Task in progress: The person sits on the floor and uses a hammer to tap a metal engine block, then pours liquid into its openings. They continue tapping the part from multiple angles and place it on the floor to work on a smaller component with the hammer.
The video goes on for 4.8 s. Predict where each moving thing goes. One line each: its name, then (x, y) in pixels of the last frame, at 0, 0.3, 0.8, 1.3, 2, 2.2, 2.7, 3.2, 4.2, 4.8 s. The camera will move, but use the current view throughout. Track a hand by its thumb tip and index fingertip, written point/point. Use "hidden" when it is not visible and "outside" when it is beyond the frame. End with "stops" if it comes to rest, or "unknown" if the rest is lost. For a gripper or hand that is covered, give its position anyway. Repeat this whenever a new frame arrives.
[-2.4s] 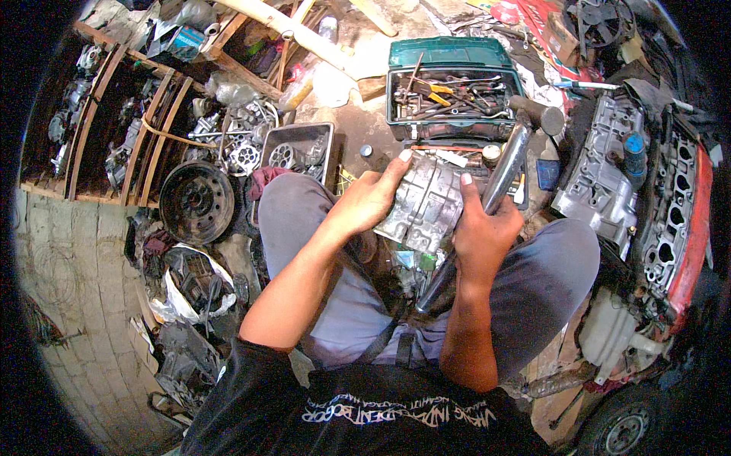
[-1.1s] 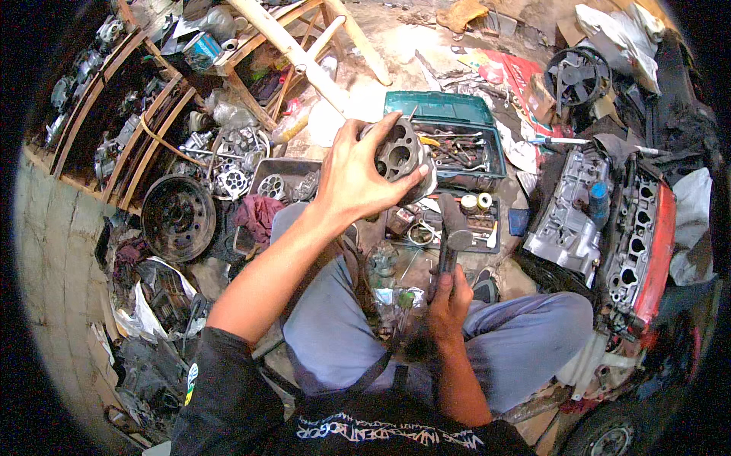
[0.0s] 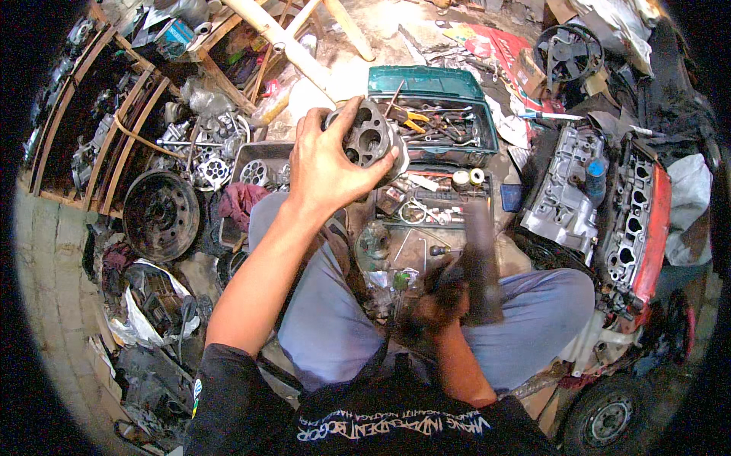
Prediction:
silver metal engine block: (370, 139) (363, 143) (357, 140) (360, 143) (353, 146) (362, 152) (383, 158) (378, 171) (397, 182) (400, 185)
steel-handled hammer: (459, 276) (440, 242) (449, 258) (470, 273) (458, 228) (452, 234) (452, 236) (446, 230) (455, 205) (453, 205)
left hand: (388, 154)/(356, 100) (379, 155)/(345, 102) (377, 147)/(340, 97) (376, 153)/(339, 100) (339, 137)/(314, 99) (343, 141)/(325, 97) (366, 155)/(346, 96) (368, 134)/(364, 127) (367, 154)/(399, 167) (368, 162)/(400, 175)
right hand: (429, 258)/(433, 251) (428, 252)/(427, 254) (408, 265)/(429, 244) (419, 253)/(421, 253) (461, 234)/(442, 238) (461, 240)/(437, 242) (435, 251)/(433, 247) (420, 236)/(433, 227) (423, 206)/(441, 193) (428, 206)/(444, 195)

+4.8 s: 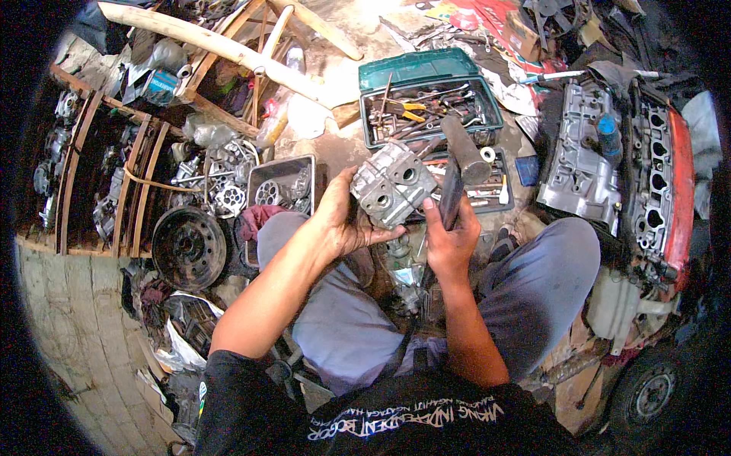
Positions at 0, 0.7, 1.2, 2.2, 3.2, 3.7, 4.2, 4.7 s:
silver metal engine block: (393, 186) (388, 193) (400, 166) (369, 169) (381, 168) (375, 171) (375, 173) (380, 176)
steel-handled hammer: (451, 196) (442, 202) (452, 201) (461, 202) (419, 250) (418, 233) (433, 221) (458, 205)
left hand: (358, 168)/(393, 174) (354, 168)/(390, 182) (382, 166)/(346, 140) (357, 148)/(343, 135) (367, 151)/(333, 165) (360, 154)/(328, 168) (371, 155)/(329, 164) (355, 159)/(346, 162)
right hand: (425, 202)/(440, 187) (410, 210)/(429, 190) (418, 199)/(431, 200) (437, 201)/(433, 191) (419, 249)/(426, 242) (423, 236)/(427, 237) (428, 226)/(433, 228) (454, 208)/(442, 219)

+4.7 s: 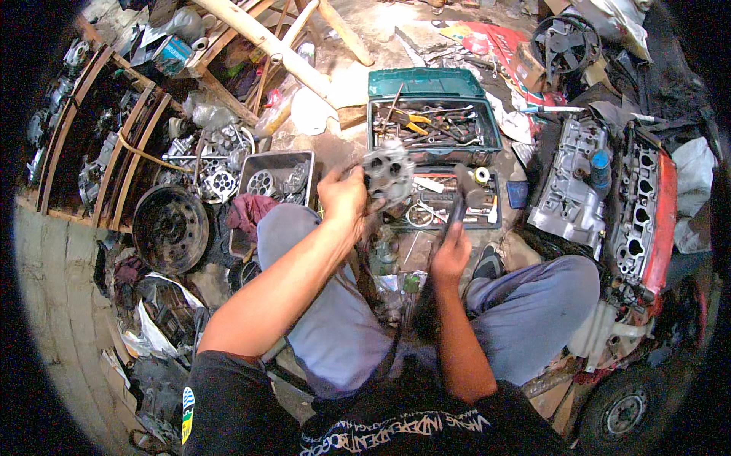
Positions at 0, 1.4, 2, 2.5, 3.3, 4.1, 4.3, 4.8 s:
silver metal engine block: (387, 179) (418, 172) (437, 252) (428, 253) stops
steel-handled hammer: (456, 217) (457, 238) (481, 256) (460, 277) (451, 279) (468, 284) (473, 281) (467, 269)
black-handled screwdriver: hidden hidden hidden (453, 259) (453, 259) (453, 259) (459, 260) (460, 240)
left hand: (367, 159)/(354, 161) (427, 185)/(410, 154) (439, 244)/(413, 240) (423, 239)/(407, 246) (415, 233)/(406, 254) (457, 265)/(451, 254) (462, 263)/(456, 255) (469, 239)/(463, 240)
right hand: (452, 219)/(438, 229) (475, 228)/(447, 238) (503, 244)/(480, 251) (458, 259)/(455, 269) (448, 264)/(447, 275) (473, 269)/(466, 276) (478, 267)/(471, 274) (474, 248)/(467, 254)

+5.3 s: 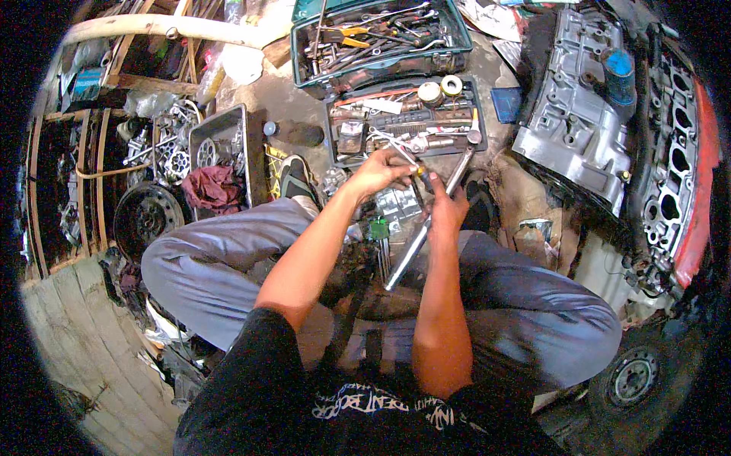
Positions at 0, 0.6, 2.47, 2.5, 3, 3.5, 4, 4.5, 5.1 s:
steel-handled hammer: (442, 201) (445, 173) (486, 170) (485, 172) (474, 171) (475, 176) (490, 171) (491, 166) (477, 172)
black-handled screwdriver: (418, 169) (421, 187) (442, 151) (445, 149) (442, 145) (437, 160) (437, 163) (428, 160) (419, 155)
left hand: (412, 164)/(405, 155) (418, 201)/(412, 181) (443, 165)/(430, 146) (444, 164)/(431, 146) (443, 150)/(428, 141) (437, 161)/(430, 154) (432, 173)/(427, 160) (424, 172)/(417, 162) (415, 166)/(405, 160)
right hand: (433, 175)/(441, 180) (434, 175)/(444, 180) (480, 159)/(480, 161) (480, 162)/(478, 163) (467, 161)/(468, 162) (466, 165)/(470, 167) (474, 166)/(482, 154) (477, 152)/(482, 143) (467, 160)/(474, 153)

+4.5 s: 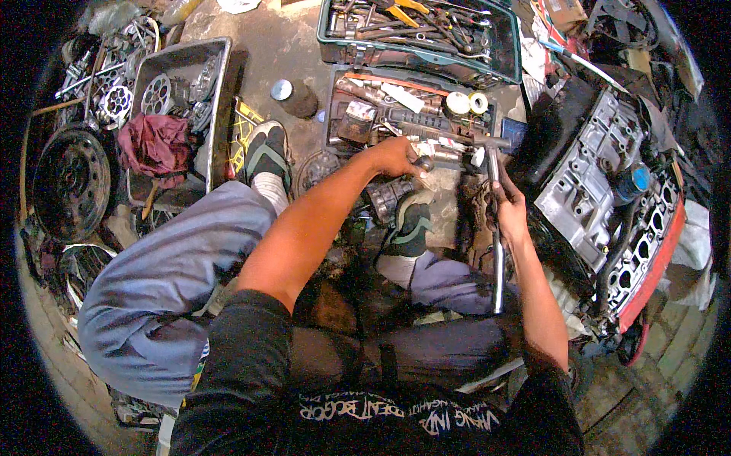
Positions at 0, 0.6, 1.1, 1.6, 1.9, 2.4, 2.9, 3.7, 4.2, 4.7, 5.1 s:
steel-handled hammer: (497, 199) (479, 199) (496, 186) (492, 179) (477, 183) (486, 179) (476, 182) (467, 182) (459, 175) (460, 173) (464, 177)
black-handled screwdriver: (421, 164) (414, 157) (412, 153) (410, 155) (413, 159) (411, 157) (411, 158) (390, 143) (402, 144) (412, 137) (417, 154)
left hand: (422, 180)/(411, 165) (414, 172)/(398, 158) (414, 169)/(391, 164) (412, 169)/(397, 162) (410, 174)/(405, 161) (406, 176)/(395, 161) (402, 176)/(397, 163) (412, 158)/(397, 142) (421, 150)/(412, 143) (428, 137)/(423, 149) (433, 163)/(427, 162)
right hand: (491, 183)/(491, 172) (476, 187)/(478, 177) (488, 172)/(486, 167) (486, 163)/(484, 159) (469, 174)/(469, 165) (475, 169)/(478, 162) (465, 177)/(468, 164) (459, 175)/(466, 168) (453, 168)/(456, 160) (455, 167)/(453, 157) (458, 170)/(460, 165)

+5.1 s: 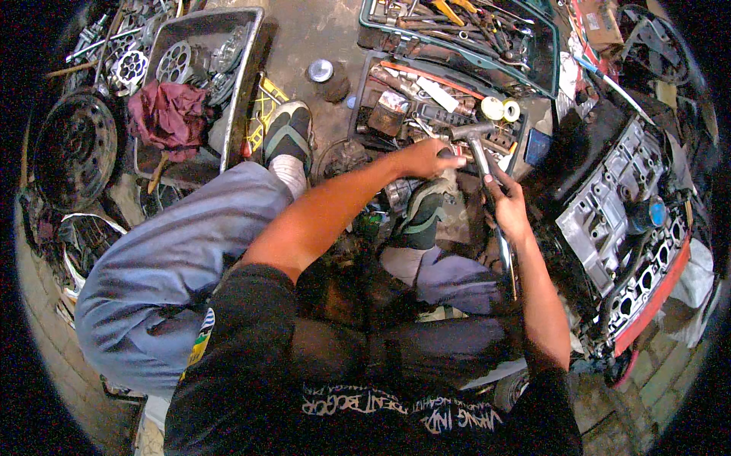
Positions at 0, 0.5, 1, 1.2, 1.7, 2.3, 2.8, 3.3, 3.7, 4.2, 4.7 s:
steel-handled hammer: (489, 184) (491, 195) (510, 181) (485, 191) (506, 177) (494, 173) (476, 180) (508, 162) (477, 177) (507, 166) (564, 212)
black-handled screwdriver: (444, 154) (438, 154) (433, 153) (429, 153) (427, 154) (425, 153) (423, 155) (421, 150) (419, 151) (410, 146) (388, 70)
left hand: (460, 166)/(452, 163) (447, 175)/(447, 161) (439, 172)/(443, 153) (439, 172)/(438, 157) (441, 175)/(435, 149) (434, 170)/(431, 150) (438, 173)/(432, 145) (432, 170)/(425, 144) (428, 169)/(419, 150) (421, 161)/(411, 150) (419, 75)/(406, 79)
right hand: (485, 177)/(486, 171) (489, 194)/(493, 182) (502, 176)/(506, 161) (488, 186)/(489, 169) (497, 175)/(499, 159) (491, 173)/(494, 160) (482, 176)/(484, 153) (496, 162)/(501, 146) (477, 175)/(479, 150) (501, 165)/(505, 144) (562, 211)/(573, 184)

